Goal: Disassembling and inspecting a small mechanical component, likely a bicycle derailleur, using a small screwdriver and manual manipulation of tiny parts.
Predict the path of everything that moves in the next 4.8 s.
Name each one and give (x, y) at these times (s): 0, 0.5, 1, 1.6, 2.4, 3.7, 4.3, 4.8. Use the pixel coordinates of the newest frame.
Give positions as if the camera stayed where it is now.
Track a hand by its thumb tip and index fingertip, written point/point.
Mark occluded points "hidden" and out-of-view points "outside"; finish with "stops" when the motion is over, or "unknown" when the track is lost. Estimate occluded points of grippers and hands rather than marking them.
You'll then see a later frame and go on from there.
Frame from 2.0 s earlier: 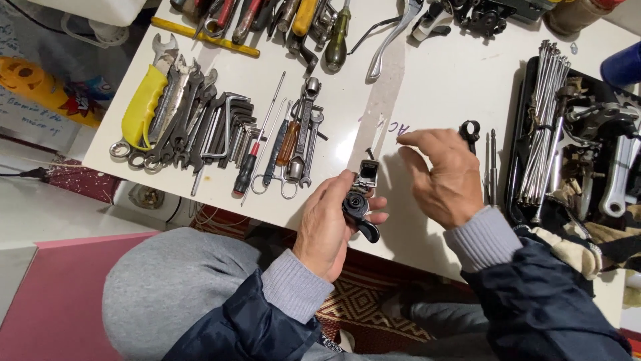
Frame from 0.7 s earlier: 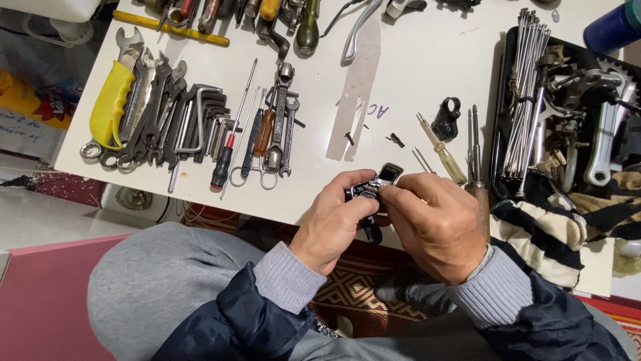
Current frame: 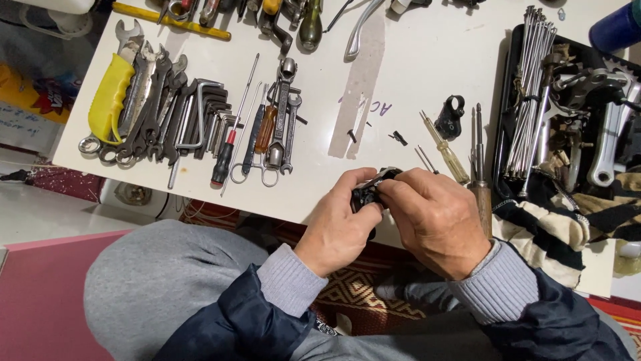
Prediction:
small metal clip: hidden hidden (413, 144) (393, 145) stops
right hand: (388, 187)/(384, 189) (392, 188)/(389, 187) (429, 147)/(422, 144) (423, 140)/(419, 137) (391, 193)/(385, 190) (385, 190)/(385, 188) (377, 194)/(379, 195) (377, 194)/(381, 197)

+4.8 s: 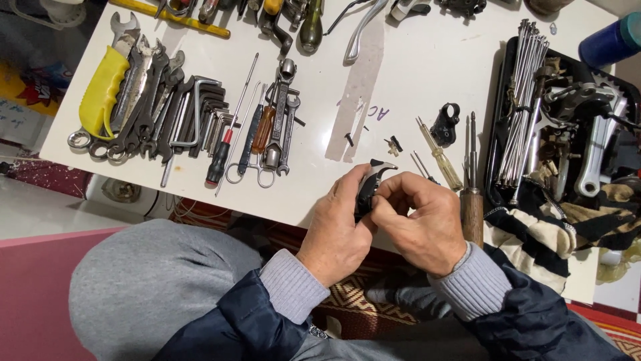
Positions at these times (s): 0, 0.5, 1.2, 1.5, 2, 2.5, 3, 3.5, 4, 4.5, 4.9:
black and silver bicycle shifter body: (368, 188) (348, 179) (351, 179) (361, 178) (373, 188) (379, 189) (379, 190) (381, 185) (379, 184) (391, 188) (393, 188)
black shifter lever with ratchet wheel: hidden (357, 216) (361, 218) (367, 217) hidden hidden hidden hidden hidden (406, 226) (409, 224)
small curved black plastic piece: hidden (427, 152) (418, 134) (409, 131) stops
left hand: (373, 213)/(366, 166) (357, 197)/(337, 164) (361, 200)/(341, 167) (355, 179)/(353, 165) (349, 174)/(366, 164) (355, 179)/(366, 166) (364, 174)/(375, 161) (360, 177)/(374, 155) (377, 193)/(376, 155) (375, 186)/(369, 157) (377, 188)/(373, 161)
right hand: (375, 196)/(379, 199) (436, 160)/(437, 158) (415, 138)/(416, 137) (412, 158)/(415, 151) (374, 219)/(384, 203) (373, 218)/(388, 189) (378, 221)/(385, 186) (383, 214)/(390, 183) (378, 219)/(389, 186) (414, 208)/(393, 194) (418, 202)/(397, 196)

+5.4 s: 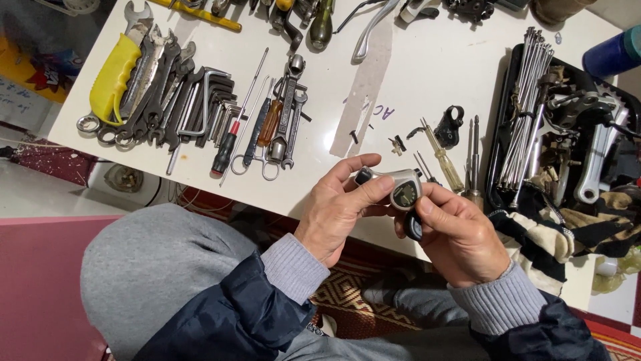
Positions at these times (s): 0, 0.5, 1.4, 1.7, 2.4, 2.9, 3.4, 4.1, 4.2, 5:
black and silver bicycle shifter body: (399, 188) (389, 178) (391, 184) (391, 185) (391, 185) (390, 185) (382, 182) (376, 181) stops
black shifter lever with ratchet wheel: (413, 223) (410, 195) hidden hidden hidden hidden (423, 187) (435, 183) (433, 183) (421, 182)
left hand: (385, 186)/(381, 161) (378, 179)/(391, 183) (373, 188)/(389, 171) (373, 185)/(390, 170) (374, 184)/(392, 169) (373, 183)/(390, 167) (368, 178)/(384, 159) (364, 177)/(376, 161) (362, 176)/(375, 161) (363, 174)/(373, 166)
right hand: (421, 206)/(405, 197) (395, 208)/(403, 188) (397, 220)/(402, 182) (396, 221)/(403, 183) (397, 224)/(403, 187) (400, 221)/(403, 184) (428, 216)/(430, 175) (457, 183)/(437, 169) (455, 181)/(436, 169) (442, 181)/(423, 171)

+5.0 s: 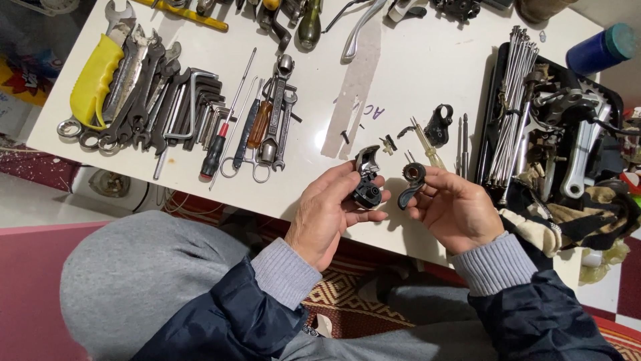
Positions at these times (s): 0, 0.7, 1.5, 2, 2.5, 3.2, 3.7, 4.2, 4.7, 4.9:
black and silver bicycle shifter body: (367, 183) (365, 186) (365, 187) (368, 189) (376, 191) (378, 192) (377, 190) (379, 188) (383, 186) (385, 186)
black shifter lever with ratchet wheel: (412, 183) (395, 188) (398, 176) stops
left hand: (354, 173)/(364, 165) (352, 177)/(360, 167) (352, 178)/(362, 169) (353, 179)/(364, 170) (359, 184)/(369, 173) (364, 185)/(374, 172) stops
right hand: (433, 178)/(414, 169) (408, 185)/(402, 177) (420, 180)/(412, 179) (410, 184)/(422, 169) (384, 208)/(383, 195) (384, 205)/(384, 196) (390, 203)/(387, 190) (385, 213)/(385, 190) (383, 213)/(389, 193) (385, 213)/(391, 193)

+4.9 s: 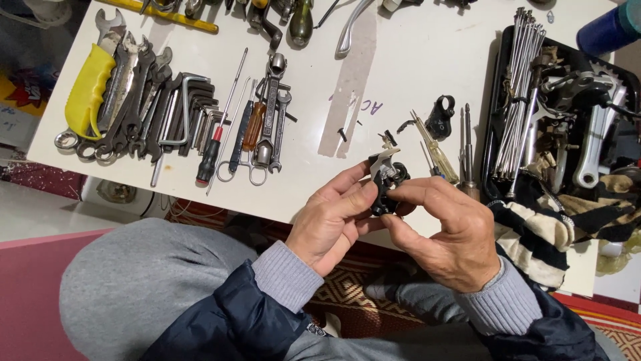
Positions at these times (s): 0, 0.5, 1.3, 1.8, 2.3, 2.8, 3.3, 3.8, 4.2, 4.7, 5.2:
black and silver bicycle shifter body: (383, 185) (378, 189) (377, 190) (383, 188) (385, 196) (387, 210) (383, 198) (382, 198) (381, 200) (392, 189) (394, 186)
left hand: (366, 185)/(373, 169) (370, 183)/(373, 167) (371, 185)/(370, 165) (373, 186)/(379, 178) (364, 183)/(388, 180) (369, 182)/(391, 190) (355, 168)/(387, 181) (357, 169)/(386, 179) (355, 168)/(386, 182) (355, 170)/(388, 177) (364, 183)/(383, 152)
right hand: (383, 213)/(388, 192) (380, 219)/(380, 191) (380, 220)/(379, 203) (374, 223)/(382, 196) (395, 218)/(406, 168) (419, 191)/(407, 175) (420, 192)/(413, 175) (420, 193)/(414, 174) (414, 211)/(411, 162) (404, 218)/(408, 183) (401, 225)/(409, 190)

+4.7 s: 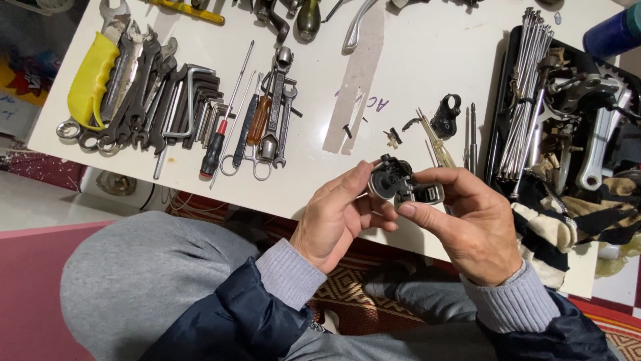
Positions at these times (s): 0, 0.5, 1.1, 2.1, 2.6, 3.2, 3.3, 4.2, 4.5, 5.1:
black and silver bicycle shifter body: (399, 187) (401, 184) (404, 187) (405, 188) (408, 195) (410, 201) (410, 202) (408, 183) (394, 186) (388, 179)
left hand: (362, 167)/(395, 174) (371, 180)/(390, 149) (387, 196)/(399, 165) (407, 219)/(402, 173) (410, 229)/(408, 178) (407, 236)/(410, 184) (408, 236)/(411, 187) (390, 219)/(393, 166) (388, 196)/(396, 183) (385, 197)/(385, 167)
right hand: (409, 217)/(415, 180) (407, 223)/(415, 188) (408, 208)/(414, 184) (416, 206)/(414, 171) (422, 214)/(415, 177) (424, 221)/(416, 183) (424, 224)/(418, 183) (417, 221)/(422, 196) (407, 228)/(408, 202) (409, 211)/(410, 204)

